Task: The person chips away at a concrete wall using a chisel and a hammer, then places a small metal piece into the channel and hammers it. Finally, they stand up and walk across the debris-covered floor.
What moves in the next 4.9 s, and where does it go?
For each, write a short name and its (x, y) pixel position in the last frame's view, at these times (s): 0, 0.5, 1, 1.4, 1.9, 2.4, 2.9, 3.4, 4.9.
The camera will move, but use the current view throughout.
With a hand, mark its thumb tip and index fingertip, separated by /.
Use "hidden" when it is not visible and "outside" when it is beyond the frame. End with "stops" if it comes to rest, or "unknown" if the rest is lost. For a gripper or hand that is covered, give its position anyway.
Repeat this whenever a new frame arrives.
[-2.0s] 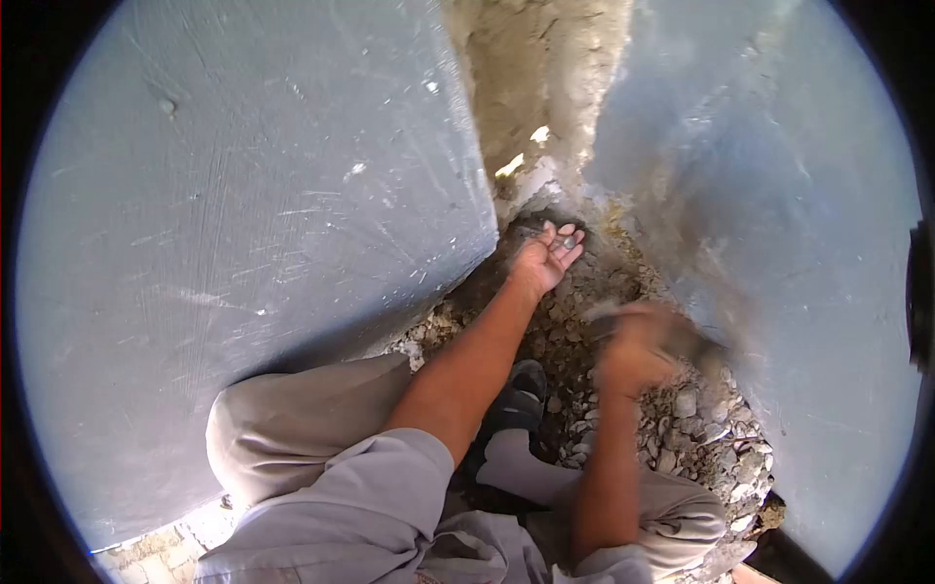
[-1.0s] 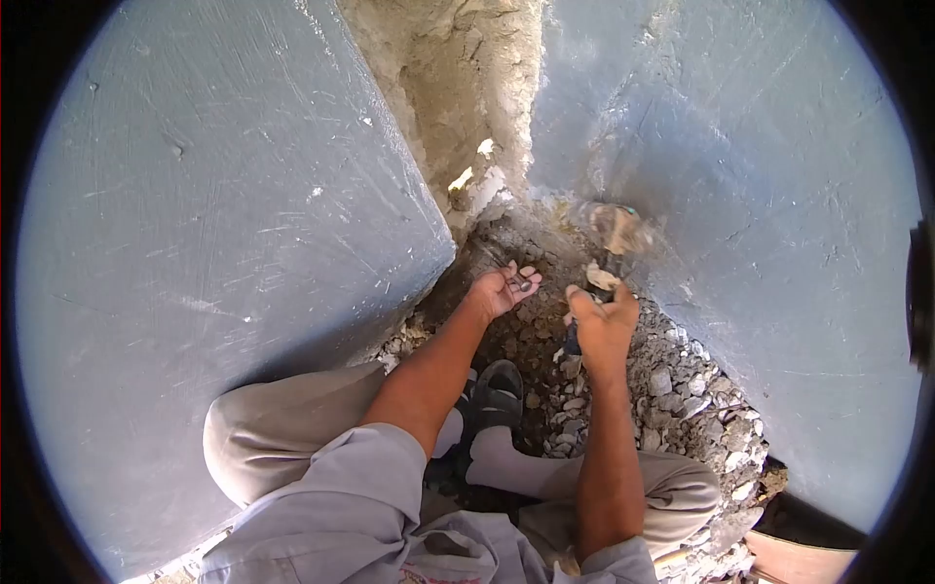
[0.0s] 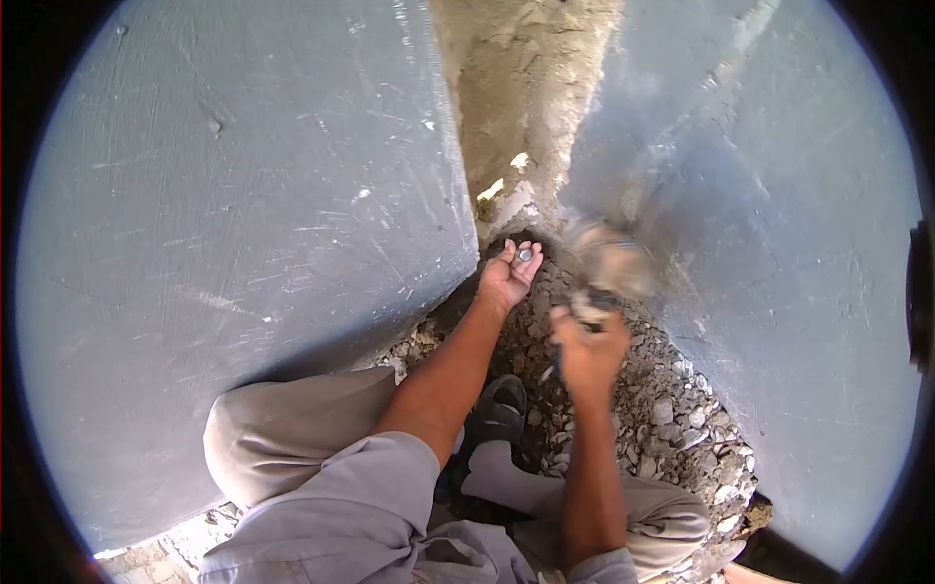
hammer with black wrapped handle: (596, 298) (581, 284) (570, 294) (547, 294) (587, 304) (681, 330) (694, 317) (741, 287) (659, 369)
left hand: (509, 242)/(513, 242) (505, 233)/(510, 231) (512, 237)/(517, 236) (513, 237)/(520, 238) (511, 234)/(524, 237) (513, 234)/(526, 239) (515, 242)/(530, 246) (514, 244)/(523, 245) (524, 239)/(534, 233)
right hand: (563, 315)/(576, 304) (557, 306)/(566, 294) (550, 320)/(557, 310) (535, 320)/(541, 312) (566, 300)/(576, 280) (636, 279)/(633, 267) (693, 271)/(683, 275) (725, 276)/(730, 264) (625, 389)/(634, 377)

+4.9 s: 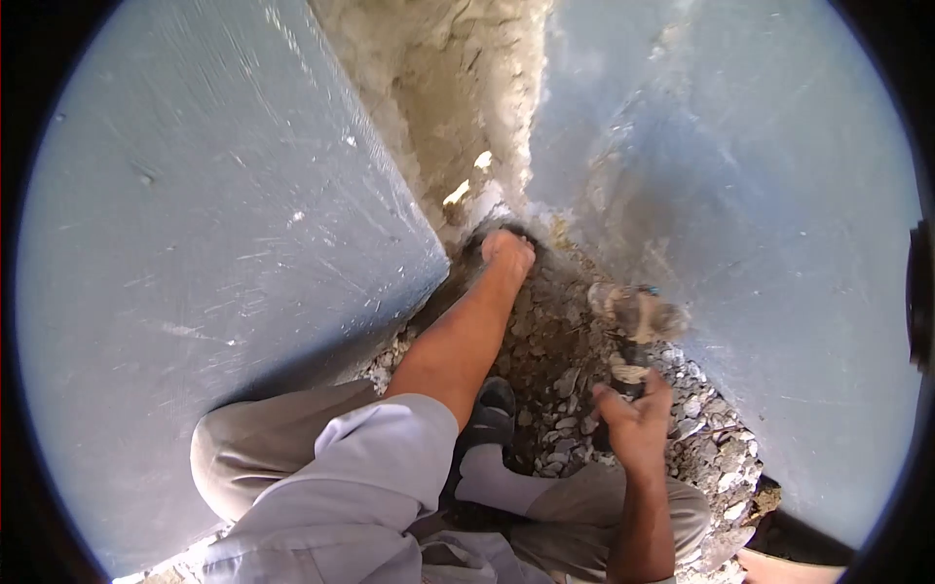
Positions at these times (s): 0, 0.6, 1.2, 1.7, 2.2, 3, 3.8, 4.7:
hammer with black wrapped handle: (631, 365) (613, 363) (617, 344) (749, 482) (680, 514) stops
left hand: (498, 239)/(508, 232) (503, 238)/(512, 231) (488, 277)/(504, 281) (568, 295)/(569, 303) (710, 349)/(700, 353) unknown
right hand: (601, 387)/(611, 374) (598, 390)/(603, 376) (623, 393)/(637, 378) (745, 538)/(765, 530) outside outside (708, 569)/(727, 565) unknown

